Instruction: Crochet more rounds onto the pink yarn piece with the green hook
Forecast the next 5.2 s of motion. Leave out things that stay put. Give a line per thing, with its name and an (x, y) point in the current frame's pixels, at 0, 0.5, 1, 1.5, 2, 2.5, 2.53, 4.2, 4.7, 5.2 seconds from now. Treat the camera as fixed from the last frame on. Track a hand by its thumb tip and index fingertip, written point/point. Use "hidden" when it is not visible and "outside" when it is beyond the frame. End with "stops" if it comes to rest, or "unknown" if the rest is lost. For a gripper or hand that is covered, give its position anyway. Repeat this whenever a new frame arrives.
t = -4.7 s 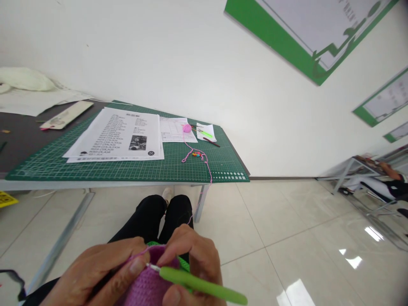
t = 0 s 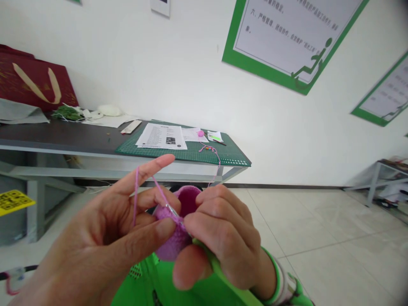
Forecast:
pink crocheted yarn piece: (177, 225) (184, 252) (190, 256) (193, 264) (188, 238) (190, 235) (190, 235) hidden hidden (201, 283)
green-handled crochet hook: (217, 265) (237, 280) (255, 284) (256, 274) (237, 259) (238, 258) (238, 259) hidden (296, 292) (294, 293)
left hand: (171, 222)/(155, 163) (182, 228)/(166, 164) (179, 233)/(166, 167) (192, 237)/(177, 167) (196, 214)/(165, 148) (191, 217)/(161, 147) (191, 217)/(160, 147) unknown
right hand: (146, 263)/(183, 235) (177, 276)/(206, 258) unknown

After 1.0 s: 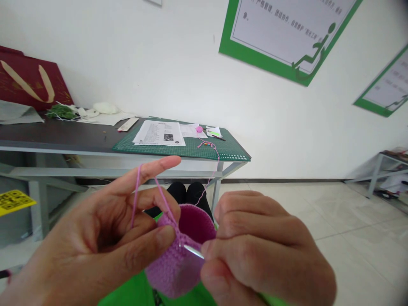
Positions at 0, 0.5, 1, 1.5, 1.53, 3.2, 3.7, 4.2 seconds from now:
pink crocheted yarn piece: (179, 253) (180, 262) (175, 234) (178, 231) (178, 231) hidden hidden (191, 281)
green-handled crochet hook: (245, 282) (247, 272) (228, 255) (228, 255) (228, 256) hidden hidden hidden
left hand: (170, 229)/(158, 162) (180, 233)/(168, 162) (186, 209)/(153, 141) (181, 212)/(148, 140) (182, 212)/(147, 140) unknown

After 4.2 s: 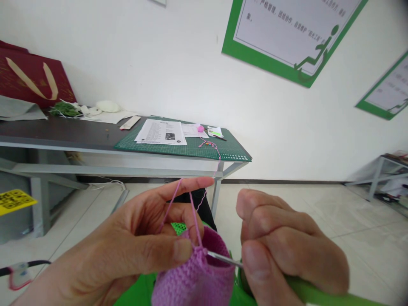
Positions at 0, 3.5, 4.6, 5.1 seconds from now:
pink crocheted yarn piece: (196, 276) (201, 265) (203, 270) (204, 271)
left hand: (196, 253)/(202, 182) (187, 232)/(181, 163) (193, 236)/(193, 165) (189, 244)/(186, 165)

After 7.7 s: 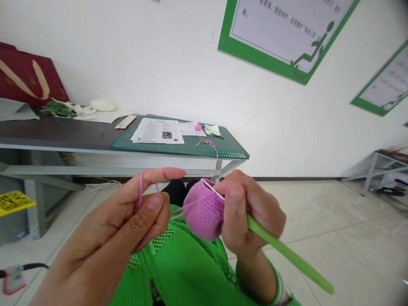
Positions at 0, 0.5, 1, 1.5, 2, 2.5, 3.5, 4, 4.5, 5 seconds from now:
pink crocheted yarn piece: (203, 211) (238, 235) (253, 213) (212, 224) (208, 222) (194, 214) (189, 223) (183, 224) (188, 226) (198, 254)
green-handled crochet hook: (264, 234) (284, 206) (294, 192) (246, 200) (252, 210) (240, 231) (248, 252) (229, 251) (242, 246) (283, 238)
left hand: (163, 201)/(164, 171) (139, 162)/(154, 161) (187, 193)/(190, 181) (183, 170)/(193, 170) (189, 199)/(187, 201) (182, 183)/(189, 170) (189, 211)/(185, 171) unknown
right hand: (224, 189)/(213, 201) (248, 182)/(245, 213) (258, 174)/(257, 192) (216, 180)/(216, 205) (221, 180)/(219, 207) (204, 188)/(212, 211) (205, 194)/(207, 220) (206, 194)/(201, 208) (222, 209)/(198, 212) (214, 207)/(208, 233)

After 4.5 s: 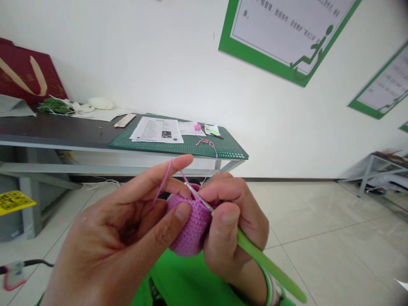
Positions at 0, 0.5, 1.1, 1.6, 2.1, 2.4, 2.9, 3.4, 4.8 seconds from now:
pink crocheted yarn piece: (190, 223) (200, 251) (198, 262) (178, 210) (190, 222) (197, 232) (207, 236) (204, 249) (191, 196)
green-handled crochet hook: (244, 242) (285, 234) (300, 260) (235, 263) (239, 260) (259, 271) (296, 261) (274, 256) (233, 245)
right hand: (224, 206)/(200, 210) (216, 203)/(210, 230) (218, 249)/(232, 274) (184, 208)/(196, 224) (198, 249)/(196, 223) (209, 222)/(235, 255) (239, 223)/(235, 249) (214, 228)/(216, 223) (206, 202)/(208, 211)

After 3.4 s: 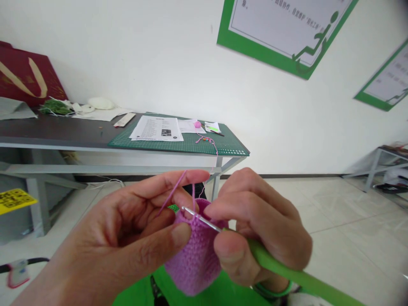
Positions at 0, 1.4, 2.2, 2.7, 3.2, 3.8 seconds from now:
pink crocheted yarn piece: (194, 251) (183, 194) (197, 254) (197, 263) (198, 264) (200, 264)
green-handled crochet hook: (268, 259) (225, 246) (267, 282) hidden (281, 231) (270, 228)
left hand: (191, 231)/(190, 170) (202, 204)/(175, 153) (188, 229)/(189, 167) (191, 226)/(199, 170) (203, 235)/(207, 178) (206, 229)/(189, 154)

